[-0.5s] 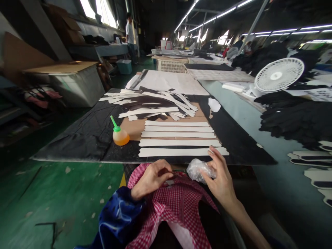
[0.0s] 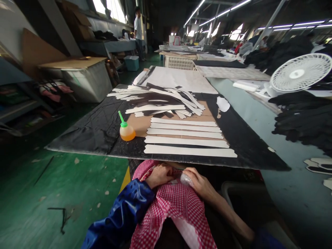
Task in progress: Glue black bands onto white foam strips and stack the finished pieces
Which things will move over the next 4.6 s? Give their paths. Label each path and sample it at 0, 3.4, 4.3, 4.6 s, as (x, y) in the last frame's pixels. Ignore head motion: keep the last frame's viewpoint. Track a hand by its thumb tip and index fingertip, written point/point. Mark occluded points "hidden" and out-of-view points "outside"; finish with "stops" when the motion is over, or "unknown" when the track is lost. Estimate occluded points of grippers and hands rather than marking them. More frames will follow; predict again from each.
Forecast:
glue squeeze bottle with green nozzle: (127, 131) (127, 131) (131, 135) (163, 140)
left hand: (172, 177)/(170, 175) (180, 184)/(179, 184) (134, 132)/(127, 128) (161, 140)/(158, 131)
right hand: (190, 179)/(182, 172) (186, 155)/(183, 147) (157, 146)/(157, 135) (165, 146)/(173, 128)

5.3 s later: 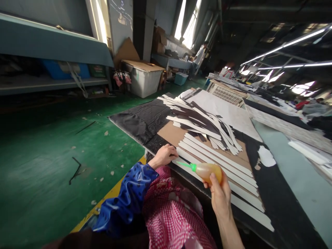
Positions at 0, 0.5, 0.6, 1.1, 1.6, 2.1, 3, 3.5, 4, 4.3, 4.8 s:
glue squeeze bottle with green nozzle: (207, 172) (201, 168) (199, 167) (198, 167) (199, 168) (198, 169) (202, 172) (209, 176) (218, 183) (224, 188) (236, 196)
right hand: (211, 173)/(214, 165) (202, 168)/(211, 159) (201, 167)/(210, 159) (199, 170)/(207, 159) (200, 171)/(208, 160) (199, 171)/(208, 161) (203, 176)/(208, 166) (210, 181)/(216, 171) (221, 189)/(227, 178) (226, 193)/(232, 183) (239, 202)/(246, 191)

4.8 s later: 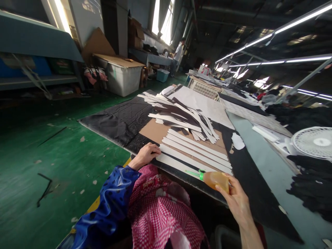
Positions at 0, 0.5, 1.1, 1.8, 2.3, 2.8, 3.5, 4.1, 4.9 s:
glue squeeze bottle with green nozzle: (215, 180) (224, 186) (241, 197) (260, 210) (275, 222) (284, 229) (285, 230) (211, 164) (182, 151)
left hand: (159, 154)/(162, 155) (159, 154)/(162, 155) (160, 154)/(161, 155) (160, 155)/(161, 156) (160, 154)/(160, 154) (161, 153)/(160, 155) (159, 154)/(160, 155) (155, 145)/(159, 147) (160, 143)/(163, 144)
right hand: (217, 184)/(222, 174) (226, 190)/(231, 180) (245, 200)/(250, 190) (263, 215)/(270, 205) (278, 226)/(288, 219) (286, 233)/(298, 227) (286, 233)/(300, 228) (213, 166)/(218, 158) (183, 151)/(189, 143)

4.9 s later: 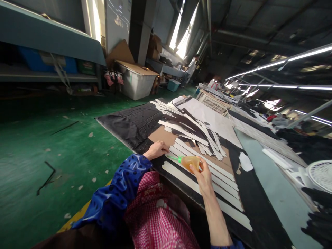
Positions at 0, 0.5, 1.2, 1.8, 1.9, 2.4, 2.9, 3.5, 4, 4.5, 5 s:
glue squeeze bottle with green nozzle: (189, 163) (196, 168) (192, 164) (204, 172) (206, 174) (214, 180) (224, 188) (224, 187) (238, 200) (250, 211) (268, 228)
right hand: (191, 164)/(197, 156) (198, 170)/(204, 162) (193, 166)/(199, 158) (204, 175)/(211, 166) (207, 175)/(213, 167) (214, 183)/(222, 173) (226, 190)/(232, 182) (224, 190)/(231, 181) (240, 203)/(247, 194) (252, 215)/(261, 206) (271, 232)/(281, 225)

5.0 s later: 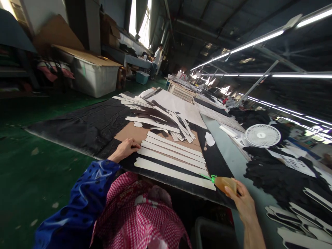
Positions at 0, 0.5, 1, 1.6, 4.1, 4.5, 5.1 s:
glue squeeze bottle with green nozzle: (224, 184) (232, 189) (224, 184) (173, 149) (185, 152) (190, 155) (201, 162)
left hand: (139, 148)/(141, 149) (138, 149)/(140, 148) (140, 147)/(140, 148) (137, 145)/(138, 147) (137, 143)/(143, 140) stops
right hand: (226, 186)/(232, 178) (233, 190)/(240, 185) (224, 186)/(231, 179) (173, 149)/(180, 143) (186, 153)/(190, 146) (190, 156)/(194, 149) (202, 162)/(207, 155)

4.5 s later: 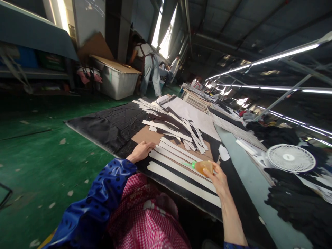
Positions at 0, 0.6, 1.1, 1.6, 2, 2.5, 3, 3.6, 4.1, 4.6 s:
glue squeeze bottle with green nozzle: (203, 167) (215, 177) (227, 185) (238, 193) (244, 199) (220, 179) (185, 150) (185, 152) (180, 148) (180, 148)
right hand: (204, 169)/(208, 161) (217, 177)/(221, 170) (228, 186)/(234, 179) (239, 194)/(246, 188) (245, 199)/(252, 194) (221, 179)/(226, 174) (186, 150)/(191, 145) (184, 151)/(189, 147) (180, 148)/(185, 143) (180, 148)/(184, 143)

